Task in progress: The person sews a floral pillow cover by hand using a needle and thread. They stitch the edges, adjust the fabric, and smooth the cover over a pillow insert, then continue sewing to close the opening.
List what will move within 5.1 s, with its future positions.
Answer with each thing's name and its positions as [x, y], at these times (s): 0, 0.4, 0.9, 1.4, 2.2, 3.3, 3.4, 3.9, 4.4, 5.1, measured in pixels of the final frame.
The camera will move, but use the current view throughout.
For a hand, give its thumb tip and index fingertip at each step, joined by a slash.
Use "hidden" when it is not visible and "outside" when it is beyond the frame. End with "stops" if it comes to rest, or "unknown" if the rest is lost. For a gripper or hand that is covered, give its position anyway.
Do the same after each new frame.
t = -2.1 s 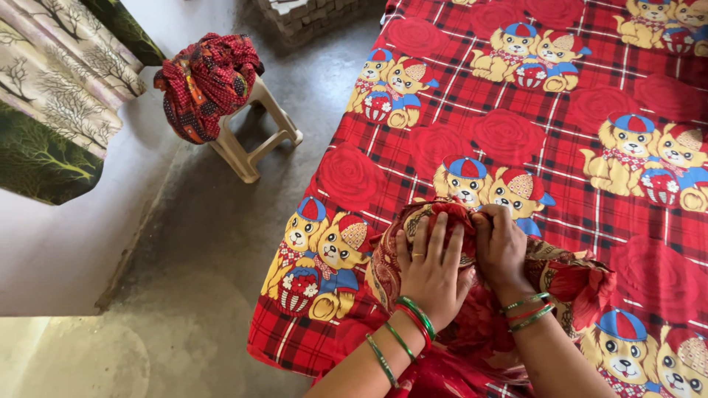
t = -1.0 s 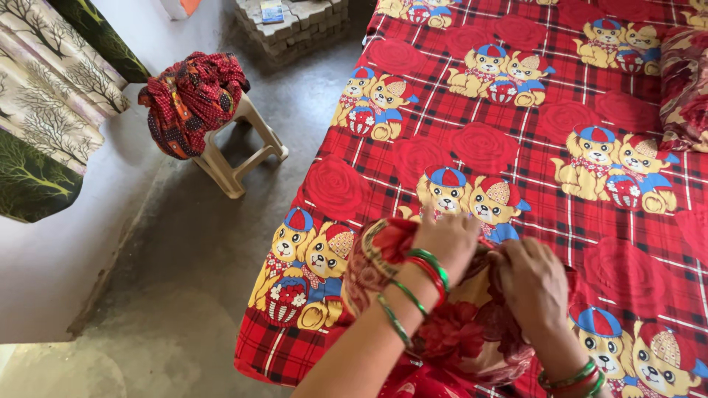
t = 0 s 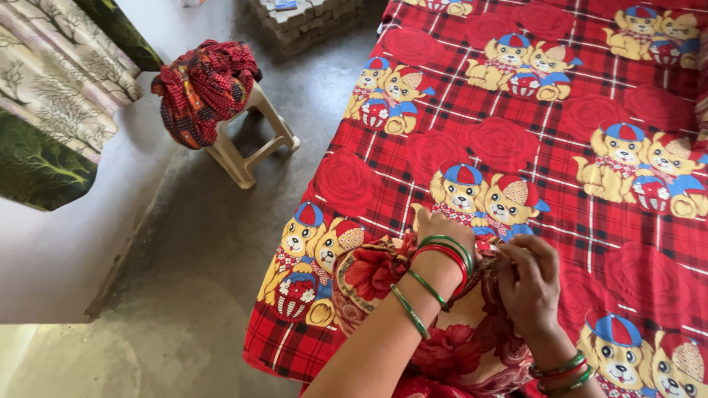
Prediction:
pillow in red and cream floral cover: [442, 318] [449, 319] [440, 317] [447, 317] [453, 315] [458, 317] [460, 317] [453, 320] [447, 319] [447, 323]
left hand: [471, 253]/[457, 248] [488, 246]/[476, 252] [500, 274]/[496, 263] [503, 273]/[499, 270] [473, 242]/[472, 235] [484, 259]/[469, 259] [470, 258]/[455, 259] [480, 254]/[497, 263] [476, 247]/[477, 267] [462, 254]/[477, 253]
right hand: [502, 255]/[505, 247] [525, 246]/[530, 239] [500, 243]/[498, 239] [497, 245]/[483, 232] [496, 259]/[487, 245] [604, 228]/[580, 250] [614, 228]/[592, 254] [539, 255]/[551, 220] [515, 275]/[505, 262] [548, 271]/[523, 261]

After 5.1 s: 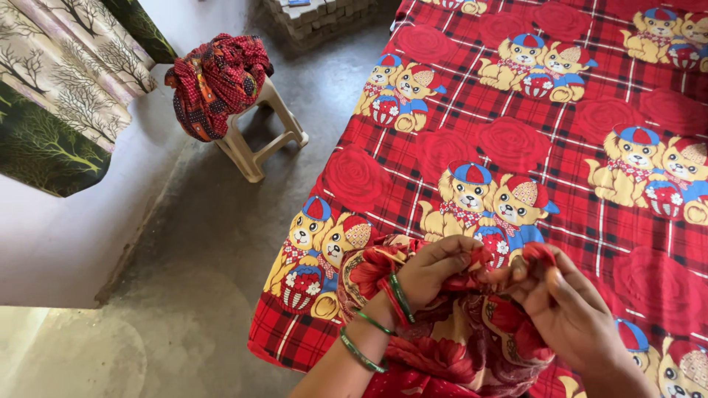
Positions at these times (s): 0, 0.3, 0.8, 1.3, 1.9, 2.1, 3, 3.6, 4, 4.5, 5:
pillow in red and cream floral cover: [448, 321] [444, 322] [445, 323] [449, 322] [448, 323] [449, 320] [448, 320] [448, 319] [457, 311] [508, 244] [465, 194]
left hand: [465, 253]/[480, 253] [476, 268]/[476, 248] [478, 279]/[484, 264] [477, 275]/[482, 263] [480, 288]/[492, 261] [483, 282]/[498, 261] [477, 257]/[483, 272] [455, 237]/[453, 255] [443, 293]/[420, 253] [478, 177]/[478, 168] [376, 178]/[385, 169]
right hand: [551, 271]/[526, 261] [518, 279]/[498, 250] [498, 271]/[490, 268] [494, 278]/[487, 269] [503, 279]/[498, 272] [507, 293]/[499, 276] [484, 291]/[499, 289] [503, 300]/[509, 301] [501, 299]/[536, 251] [587, 230]/[606, 217] [418, 285]/[413, 272]

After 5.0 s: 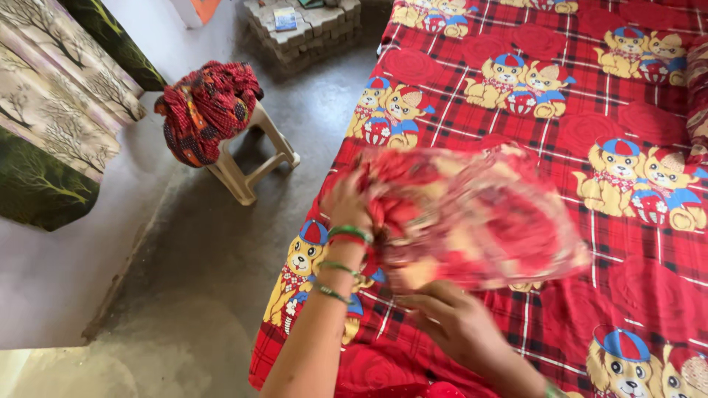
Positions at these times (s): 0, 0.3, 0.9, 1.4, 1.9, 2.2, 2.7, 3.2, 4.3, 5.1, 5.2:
pillow in red and cream floral cover: [467, 219] [448, 232] [444, 225] [443, 228] [446, 222] [466, 198] [423, 240] [423, 250] stops
left hand: [376, 204]/[385, 195] [373, 282]/[365, 276] [352, 276]/[348, 279] [335, 283]/[330, 289] [362, 245]/[365, 255] [355, 173]/[355, 168] [374, 237]/[368, 223] [356, 276]/[336, 250] [330, 285]/[319, 285] [330, 282]/[320, 272] [351, 272]/[343, 251]
right hand: [426, 317]/[421, 304] [432, 307]/[435, 287] [450, 284]/[443, 288] [477, 278]/[470, 281] [490, 269]/[487, 272] [547, 211]/[542, 217] [462, 258]/[463, 258] [477, 311]/[474, 324] [479, 310]/[471, 315] [471, 306]/[472, 313] [465, 298]/[473, 302]

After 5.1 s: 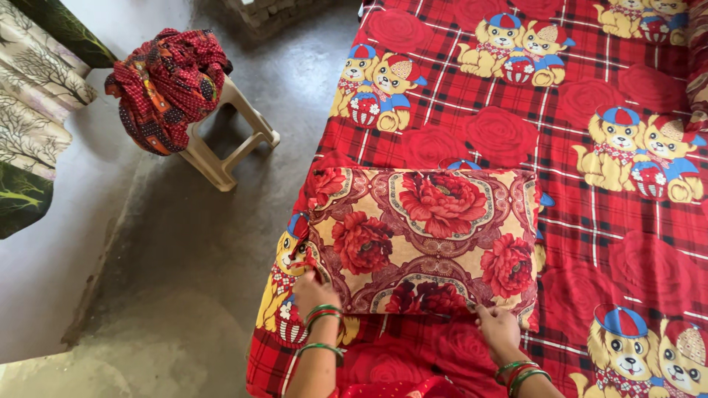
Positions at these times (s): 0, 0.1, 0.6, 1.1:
left hand: [326, 288]/[315, 277] [348, 278]/[338, 255] [392, 285]/[381, 263] [336, 259]/[395, 237]
right hand: [476, 303]/[478, 310] [470, 297]/[479, 300] [446, 286]/[447, 275] [504, 281]/[437, 250]

